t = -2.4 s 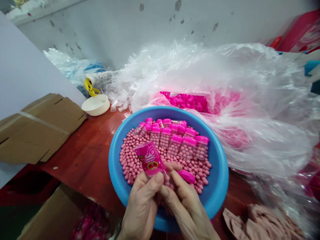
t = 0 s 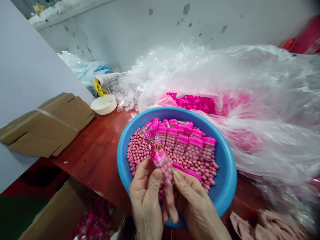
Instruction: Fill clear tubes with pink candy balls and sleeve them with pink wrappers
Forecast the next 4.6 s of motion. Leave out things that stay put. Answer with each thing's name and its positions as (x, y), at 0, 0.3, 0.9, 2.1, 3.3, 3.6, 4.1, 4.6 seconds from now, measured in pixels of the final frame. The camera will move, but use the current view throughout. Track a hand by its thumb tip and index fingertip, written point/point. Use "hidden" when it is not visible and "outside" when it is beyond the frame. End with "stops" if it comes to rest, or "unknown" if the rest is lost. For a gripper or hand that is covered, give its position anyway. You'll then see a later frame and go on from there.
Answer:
clear candy tube with pink cap: (166, 171) (166, 168) (168, 166) (170, 171) (164, 180) (160, 176) (165, 172) (165, 176)
pink printed wrapper sleeve: (155, 146) (158, 142) (166, 141) (164, 145) (158, 155) (149, 153) (156, 151) (161, 155)
right hand: (172, 170)/(170, 197) (172, 171)/(169, 188) (171, 171)/(165, 189) (172, 175)/(167, 189) (160, 179)/(154, 170) (155, 181)/(155, 192) (163, 177)/(160, 188) (176, 173)/(172, 176)

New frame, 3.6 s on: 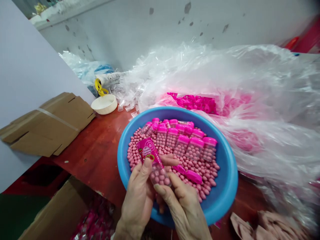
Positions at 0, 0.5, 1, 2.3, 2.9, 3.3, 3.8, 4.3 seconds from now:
clear candy tube with pink cap: (160, 176) (165, 172) (165, 177) (179, 170) (178, 171) (177, 172) (172, 167) (174, 164)
pink printed wrapper sleeve: (150, 153) (156, 151) (161, 155) (190, 152) (197, 160) (183, 154) (182, 153) (188, 154)
left hand: (151, 155)/(165, 155) (161, 164)/(173, 170) (162, 162)/(165, 161) (178, 174)/(182, 177) (181, 176)/(185, 166) (174, 171)/(180, 171) (174, 170)/(178, 172) (173, 169)/(167, 165)
right hand: (156, 181)/(155, 193) (163, 177)/(160, 188) (176, 174)/(173, 176) (172, 159)/(176, 169) (171, 161)/(176, 176) (164, 166)/(162, 172) (174, 165)/(175, 176) (174, 167)/(169, 174)

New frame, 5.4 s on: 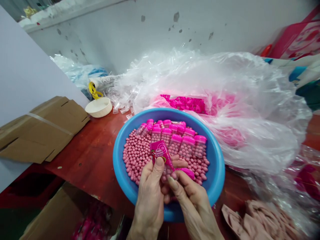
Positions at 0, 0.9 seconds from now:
left hand: (166, 154)/(176, 162) (160, 159)/(168, 156)

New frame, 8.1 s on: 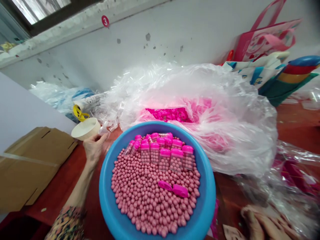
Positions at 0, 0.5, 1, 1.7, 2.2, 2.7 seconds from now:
clear plastic tube: (102, 131) (130, 170) (149, 185) (153, 188) (147, 185) (150, 194)
left hand: (108, 133)/(107, 133) (130, 173)/(136, 168) (151, 184)/(153, 183) (143, 199)/(157, 179) (150, 200)/(147, 177) (141, 192)/(150, 196)

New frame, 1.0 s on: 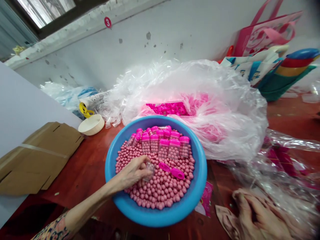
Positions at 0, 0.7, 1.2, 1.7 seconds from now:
clear plastic tube: (149, 170) (152, 173) (148, 173) (150, 178)
left hand: (150, 169)/(153, 169) (143, 182)/(157, 166) (150, 184)/(147, 166) (142, 176)/(150, 181)

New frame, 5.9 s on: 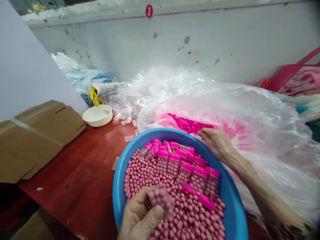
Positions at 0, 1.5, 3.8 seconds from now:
clear plastic tube: (161, 201) (186, 225) (176, 232)
pink flip-top cap: hidden (213, 201) (194, 228)
left hand: (160, 204)/(160, 191) (193, 234)/(188, 215) (191, 239)/(187, 224)
right hand: (199, 132)/(200, 138) (209, 207)/(204, 196) (196, 233)/(200, 213)

